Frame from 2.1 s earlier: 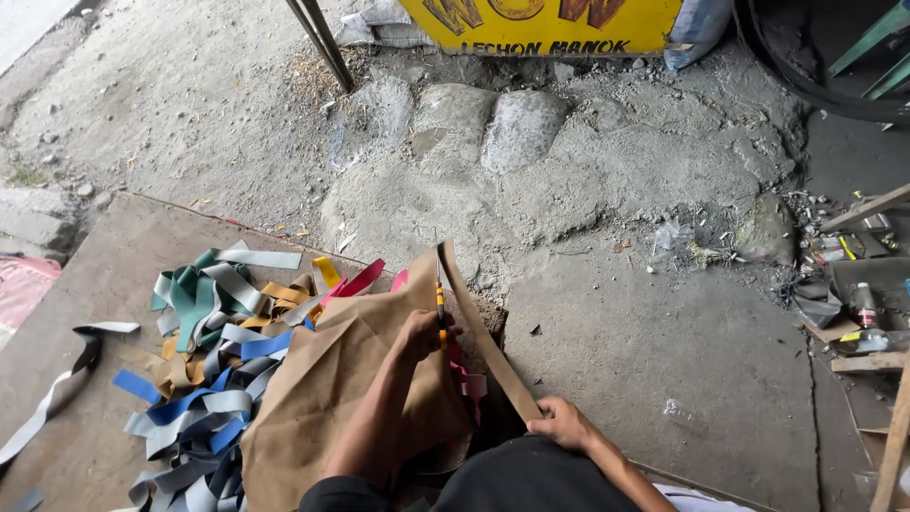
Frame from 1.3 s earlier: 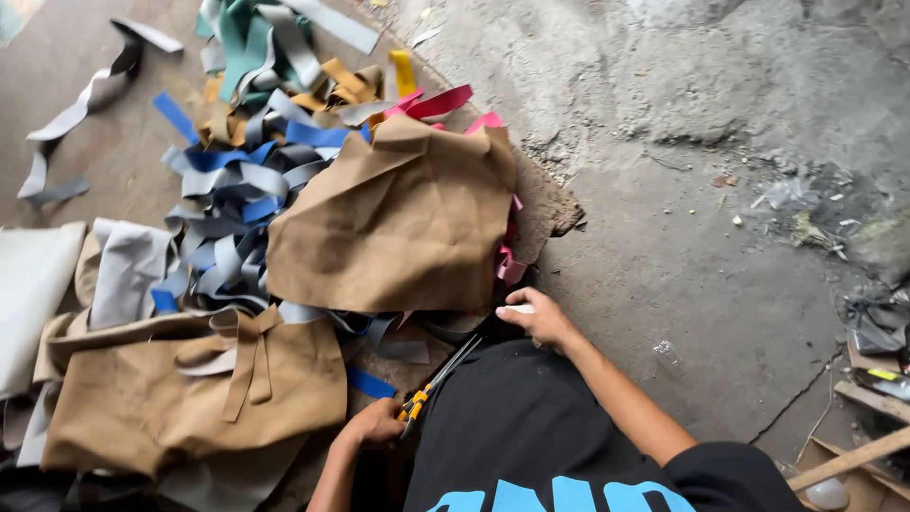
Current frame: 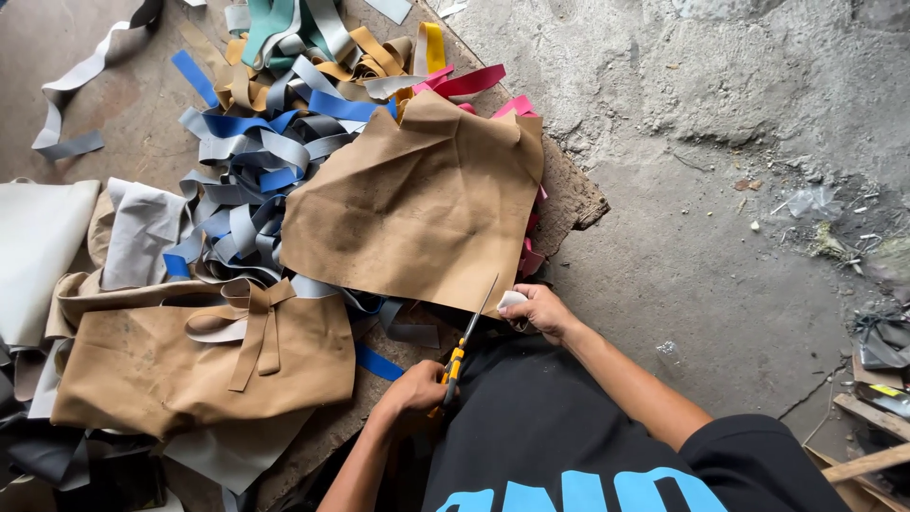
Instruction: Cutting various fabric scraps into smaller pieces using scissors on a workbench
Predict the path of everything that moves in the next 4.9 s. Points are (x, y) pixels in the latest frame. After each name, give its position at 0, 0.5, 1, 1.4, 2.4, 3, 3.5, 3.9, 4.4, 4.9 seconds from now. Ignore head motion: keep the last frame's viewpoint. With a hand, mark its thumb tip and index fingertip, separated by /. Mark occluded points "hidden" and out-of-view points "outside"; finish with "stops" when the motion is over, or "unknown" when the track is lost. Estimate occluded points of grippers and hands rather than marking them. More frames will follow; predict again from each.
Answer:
yellow-handled scissors: (459, 351) (470, 335) (486, 309) (503, 285) (558, 240) (604, 208) (623, 201) (581, 260) (496, 264) (262, 265)
tan fabric sheet: (415, 206) (416, 212) (424, 214) (429, 214) (452, 195) (454, 197) (469, 201) stops
tan strip with grey backing: (512, 300) (510, 307) (515, 310) (524, 312) (552, 318) (560, 327) (568, 336) (604, 349) (596, 267) (349, 296)
tan strip with grey backing: hidden hidden hidden hidden hidden (578, 253) (600, 258) (573, 343) (564, 282) (356, 274)
left hand: (466, 391)/(444, 397) (480, 386)/(462, 390) (498, 351)/(479, 356) (516, 330)/(496, 336) (553, 275)/(543, 280) (581, 242)/(580, 251) (592, 234)/(591, 244) (554, 299)/(560, 281) (532, 342)/(531, 275) (308, 269)/(290, 259)
right hand: (498, 314)/(503, 304) (498, 320)/(499, 309) (507, 321)/(519, 317) (517, 322)/(529, 318) (547, 327)/(548, 312) (560, 339)/(560, 334) (565, 348)/(568, 343) (598, 357)/(602, 367) (602, 256)/(579, 251) (485, 272)/(503, 209)

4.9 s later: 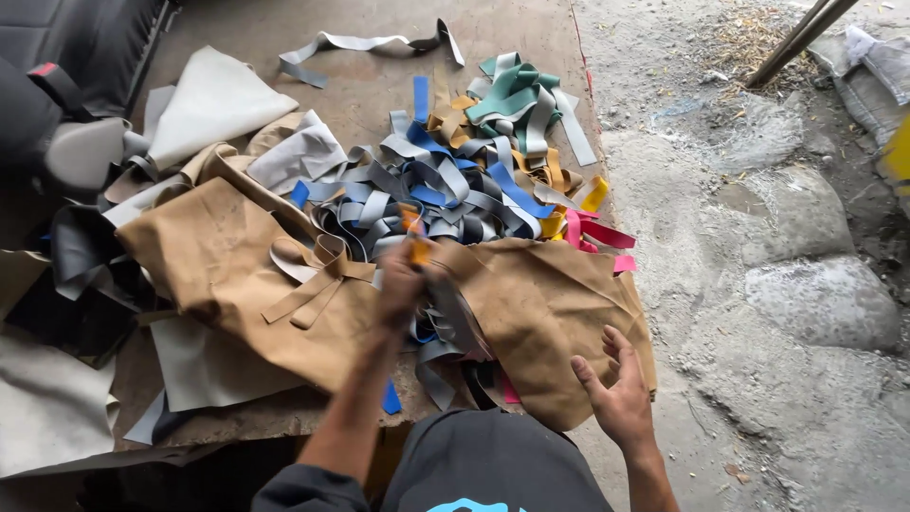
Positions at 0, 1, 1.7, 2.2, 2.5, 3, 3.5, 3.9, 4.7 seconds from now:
yellow-handled scissors: (415, 239) (454, 227) (284, 154) (406, 297) (460, 360) (529, 441) (559, 412) (565, 388) (569, 385)
tan fabric sheet: (547, 316) (559, 328) (522, 216) (481, 240) (484, 237) (494, 253) (496, 256) (496, 261) (504, 263)
tan strip with grey backing: (448, 296) (319, 216) stops
left hand: (441, 266)/(436, 250) (462, 251)/(444, 246) (341, 169)/(329, 157) unknown
right hand: (576, 361)/(609, 327) (558, 419)/(570, 430) (647, 223)/(664, 222) (541, 314)/(533, 286) (548, 310)/(539, 287) (557, 338)/(550, 320) (566, 344)/(573, 321) (570, 344)/(576, 320) (570, 350)/(565, 333)

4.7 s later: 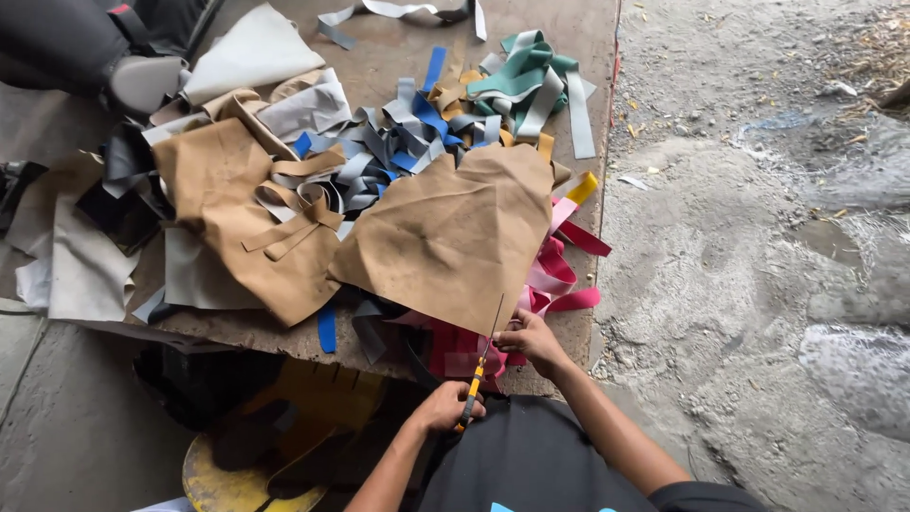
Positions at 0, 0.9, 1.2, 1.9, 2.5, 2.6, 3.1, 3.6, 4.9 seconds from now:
yellow-handled scissors: (479, 371) (484, 349) (499, 329) (518, 292) (541, 275) (545, 273) (565, 260) (575, 249) (438, 351)
tan fabric sheet: (452, 239) (458, 242) (464, 240) (473, 237) (480, 238) (478, 236) (476, 239) (474, 237) (472, 245)
tan strip with grey backing: hidden hidden hidden hidden (545, 291) (549, 286) (550, 291) (552, 305) (314, 224)
left hand: (482, 413)/(481, 405) (490, 384)/(480, 390) (506, 361)/(502, 366) (518, 326)/(507, 332) (534, 308)/(527, 315) (542, 303)/(536, 309) (553, 288)/(548, 296) (557, 283)/(554, 291) (446, 385)/(442, 374)
right hand: (493, 338)/(495, 322) (500, 345)/(502, 337) (500, 355)/(505, 350) (512, 365)/(512, 359) (522, 372)/(522, 363) (521, 374)/(521, 365) (534, 378)/(516, 365) (538, 387)/(526, 379) (510, 332)/(527, 314)

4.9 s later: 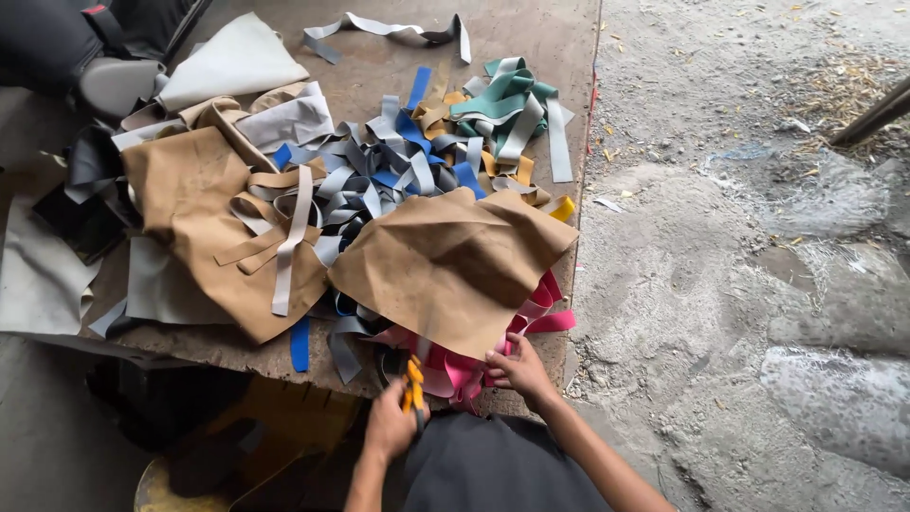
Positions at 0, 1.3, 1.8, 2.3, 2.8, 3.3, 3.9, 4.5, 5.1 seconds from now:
yellow-handled scissors: (415, 373) (427, 392) (419, 388) (424, 373) (432, 360) (455, 352) (471, 350) (481, 353) (481, 369)
tan fabric sheet: (452, 267) (430, 259) (425, 260) (422, 258) (422, 257) (429, 266) (435, 272) (435, 283) (428, 287)
left hand: (423, 408)/(419, 396) (416, 434)/(411, 439) (404, 431)/(401, 428) (411, 415)/(409, 418) (421, 397)/(418, 403) (451, 396)/(437, 400) (463, 390)/(452, 391) (472, 397)/(460, 395) (470, 412)/(459, 410)
right hand: (488, 354)/(505, 336) (468, 368)/(485, 341) (461, 349)/(476, 325) (458, 331)/(498, 290) (473, 313)/(502, 276) (464, 350)/(511, 295) (505, 335)/(546, 294) (519, 327)/(566, 293) (534, 319)/(559, 296)

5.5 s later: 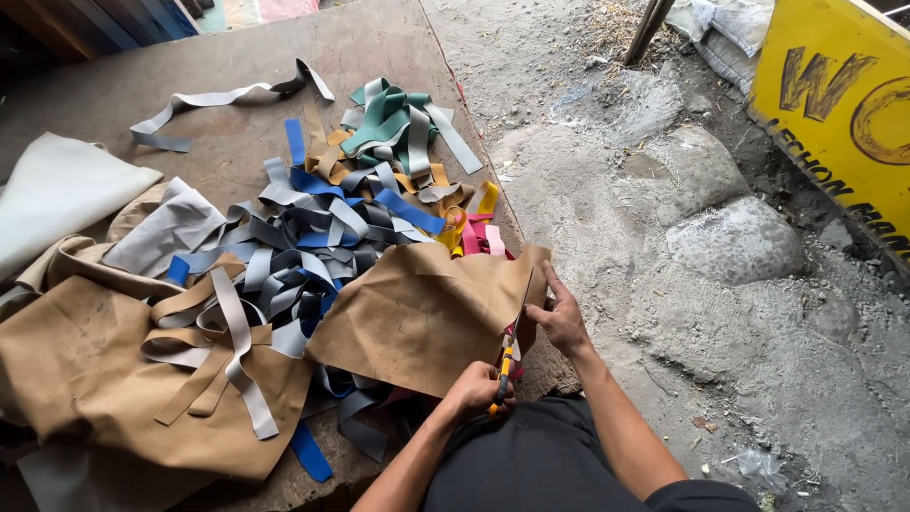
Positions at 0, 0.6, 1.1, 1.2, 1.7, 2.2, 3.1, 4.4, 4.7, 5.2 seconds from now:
yellow-handled scissors: (508, 346) (512, 339) (519, 331) (518, 328) (486, 328) (229, 332) (435, 421) (461, 373) (459, 379) (473, 364)
tan fabric sheet: (424, 313) (421, 314) (425, 307) (425, 309) (418, 306) (438, 307) (437, 300) (421, 301) (411, 308) (415, 308)
tan strip with grey backing: (532, 296) (534, 307) (539, 312) (536, 314) (506, 342) (308, 317) stops
left hand: (529, 395)/(517, 399) (527, 377)/(515, 383) (534, 371)/(524, 373) (533, 368)/(527, 366) (506, 364)/(505, 347) (270, 355)/(246, 348) (436, 466)/(429, 474) (470, 417)/(475, 422) (469, 411)/(470, 415) (486, 406)/(486, 411)
right hand: (530, 307)/(550, 260) (526, 324)/(539, 264) (536, 337)/(542, 272) (533, 344)/(535, 276) (492, 354)/(518, 282) (491, 368)/(506, 343) (476, 367)/(480, 324) (469, 337)/(485, 261) (469, 349)/(472, 270) (490, 314)/(496, 253)

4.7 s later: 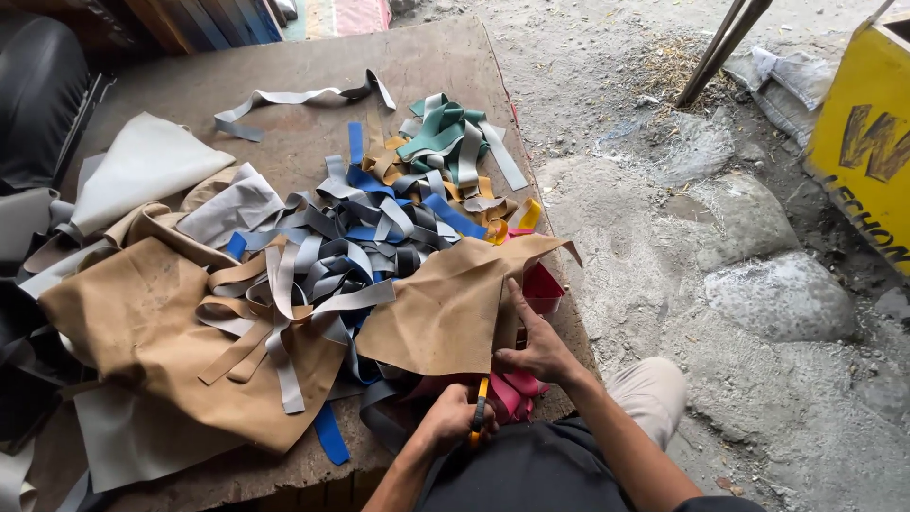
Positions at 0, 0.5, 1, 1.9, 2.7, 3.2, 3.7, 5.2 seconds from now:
yellow-handled scissors: (483, 383) (499, 371) (515, 364) (513, 363) (514, 358) (515, 359) (512, 352) (355, 333)
tan fabric sheet: (448, 306) (451, 307) (455, 308) (456, 311) (451, 314) (447, 322) (440, 325) (453, 325)
tan strip with grey backing: hidden hidden hidden hidden (540, 290) (538, 300) (533, 308) (467, 336)
left hand: (490, 415)/(490, 419) (507, 414)/(506, 419) (520, 406)/(523, 405) (519, 402)/(514, 401) (521, 400)/(523, 398) (525, 404)/(521, 399) (525, 401)/(521, 395) (403, 350)/(382, 335)
right hand: (498, 353)/(510, 278) (521, 323)/(534, 266) (530, 341)/(546, 272) (539, 323)/(562, 260) (531, 317)/(547, 255) (537, 302)/(545, 253) (524, 336)/(534, 264) (497, 394)/(486, 343)

